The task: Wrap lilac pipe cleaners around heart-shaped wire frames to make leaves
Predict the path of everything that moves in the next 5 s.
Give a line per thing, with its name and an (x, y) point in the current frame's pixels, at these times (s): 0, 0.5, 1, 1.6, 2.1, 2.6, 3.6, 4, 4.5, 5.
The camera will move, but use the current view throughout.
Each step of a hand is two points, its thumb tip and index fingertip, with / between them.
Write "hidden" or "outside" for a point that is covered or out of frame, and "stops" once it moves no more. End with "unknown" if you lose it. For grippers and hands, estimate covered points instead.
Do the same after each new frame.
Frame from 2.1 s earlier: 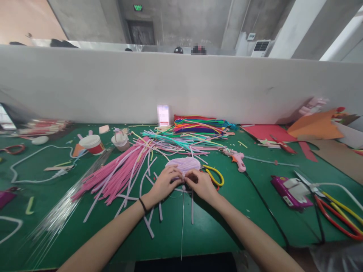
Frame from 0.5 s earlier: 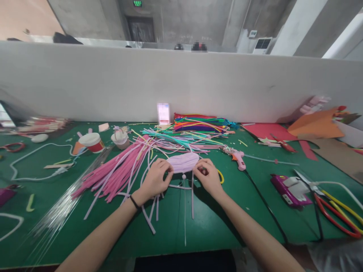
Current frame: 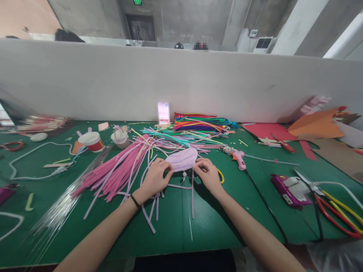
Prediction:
lilac heart-shaped pipe cleaner leaf on a wire stem: (182, 160) (180, 153) (174, 157) (175, 159) (175, 160) (185, 157) (191, 157) (191, 158) (189, 157) (187, 157)
left hand: (172, 171)/(172, 174) (171, 162)/(168, 155) (178, 169)/(176, 156) (182, 174)/(181, 160) (181, 176)/(182, 163) (179, 171)/(181, 165) (176, 168)/(175, 170) (174, 166)/(174, 171) (174, 166)/(172, 171) (173, 166)/(173, 167)
right hand: (194, 167)/(195, 169) (197, 165)/(198, 165) (191, 169)/(193, 165) (191, 168)/(192, 167) (191, 170)/(190, 169) (192, 170)/(191, 164) (188, 174)/(187, 166) (188, 175)/(187, 165) (190, 170)/(187, 167) (188, 175)/(187, 166)

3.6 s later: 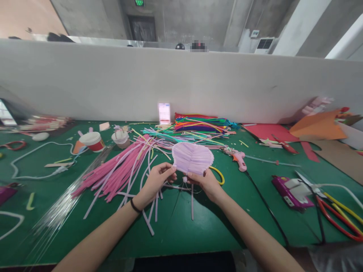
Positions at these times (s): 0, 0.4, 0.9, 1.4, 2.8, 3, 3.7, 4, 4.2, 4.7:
lilac heart-shaped pipe cleaner leaf on a wire stem: (192, 158) (191, 159) (190, 158) (187, 157) (184, 164) (184, 165) (183, 165) (183, 164) (183, 163) (179, 164)
left hand: (177, 168)/(176, 171) (175, 166)/(174, 172) (174, 167)/(173, 171) (174, 166)/(174, 168) (174, 176)/(172, 165) (178, 180)/(178, 176) (181, 179)/(182, 177) (180, 178)/(183, 174) (180, 179)/(185, 174) (178, 179)/(184, 178)
right hand: (189, 175)/(187, 167) (188, 175)/(188, 166) (190, 171)/(187, 167) (189, 176)/(188, 167) (193, 177)/(194, 173) (194, 176)/(194, 172) (187, 178)/(187, 179) stops

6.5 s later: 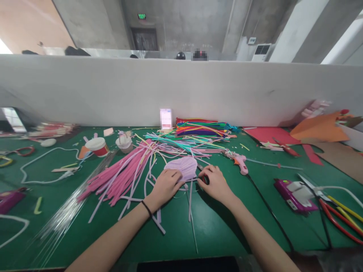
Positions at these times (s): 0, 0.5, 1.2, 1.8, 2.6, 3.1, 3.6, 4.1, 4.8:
lilac heart-shaped pipe cleaner leaf on a wire stem: (182, 168) (181, 164) (186, 161) (190, 172) (188, 168) (187, 167) (185, 165) (184, 165) (175, 150)
left hand: (184, 183)/(183, 178) (182, 178)/(182, 175) (188, 151)/(186, 149) (195, 158)/(192, 161) (193, 154)/(188, 151) (193, 152)/(191, 152) (192, 153)/(189, 154) (189, 153)/(186, 153) (181, 138)/(176, 139)
right hand: (199, 180)/(201, 178) (195, 175)/(195, 174) (187, 142)/(186, 142) (194, 153)/(195, 156) (193, 153)/(192, 156) (195, 154)/(192, 154) (194, 153)/(191, 154) (191, 153)/(188, 154) (182, 141)/(177, 136)

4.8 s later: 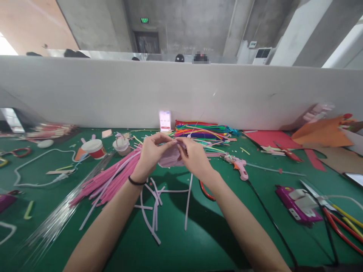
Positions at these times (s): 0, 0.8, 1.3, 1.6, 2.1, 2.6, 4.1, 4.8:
lilac heart-shaped pipe cleaner leaf on a wire stem: (172, 155) (176, 157) (178, 155) (179, 154) (180, 168) (180, 178) (182, 189) (180, 188)
left hand: (177, 142)/(173, 143) (177, 142)/(176, 142) (179, 142)/(180, 139) (179, 143)/(180, 139) (178, 146)/(177, 148) (183, 154)/(176, 152) (183, 163)/(180, 150) (183, 162)/(178, 149)
right hand: (179, 145)/(174, 140) (180, 141)/(178, 142) (182, 138)/(180, 139) (182, 138)/(179, 138) (181, 148)/(181, 148) (184, 156)/(182, 154) (185, 164)/(184, 160) (184, 163)/(183, 159)

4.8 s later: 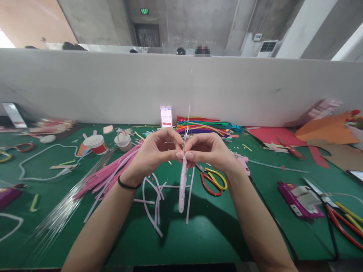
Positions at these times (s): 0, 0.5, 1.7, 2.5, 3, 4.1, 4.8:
lilac heart-shaped pipe cleaner leaf on a wire stem: (183, 183) (183, 186) (191, 171) (189, 173) (188, 174) (187, 154) (152, 183)
left hand: (185, 157)/(181, 144) (186, 158)/(182, 145) (191, 147)/(186, 146) (193, 161)/(191, 158) (192, 162)/(192, 161) (189, 143)/(188, 138) (169, 163)/(169, 160)
right hand: (187, 158)/(186, 154) (188, 159)/(186, 155) (201, 147)/(199, 145) (197, 152)/(195, 149) (196, 152)/(194, 149) (192, 133)/(190, 132) (202, 149)/(200, 150)

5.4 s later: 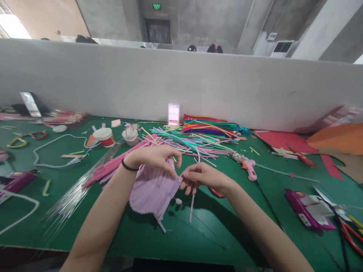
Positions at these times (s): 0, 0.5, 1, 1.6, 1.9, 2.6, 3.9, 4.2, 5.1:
lilac heart-shaped pipe cleaner leaf on a wire stem: (154, 189) (159, 192) (165, 192) (165, 194) (165, 194) (164, 195) (168, 198) (169, 198) (164, 206)
left hand: (178, 179)/(179, 170) (181, 183)/(182, 174) (184, 214)/(190, 193) (186, 214)/(190, 194) (186, 214)/(190, 194) (186, 213)/(190, 196) (185, 179)/(180, 177) (185, 178)/(182, 175) (182, 184)/(178, 187)
right hand: (184, 175)/(181, 182) (183, 184)/(183, 187) (189, 190)/(190, 194) (193, 192)/(191, 193) (193, 193)/(190, 194) (192, 195)/(188, 197) (189, 181)/(189, 177) (188, 178)/(189, 179) (183, 186)/(184, 183)

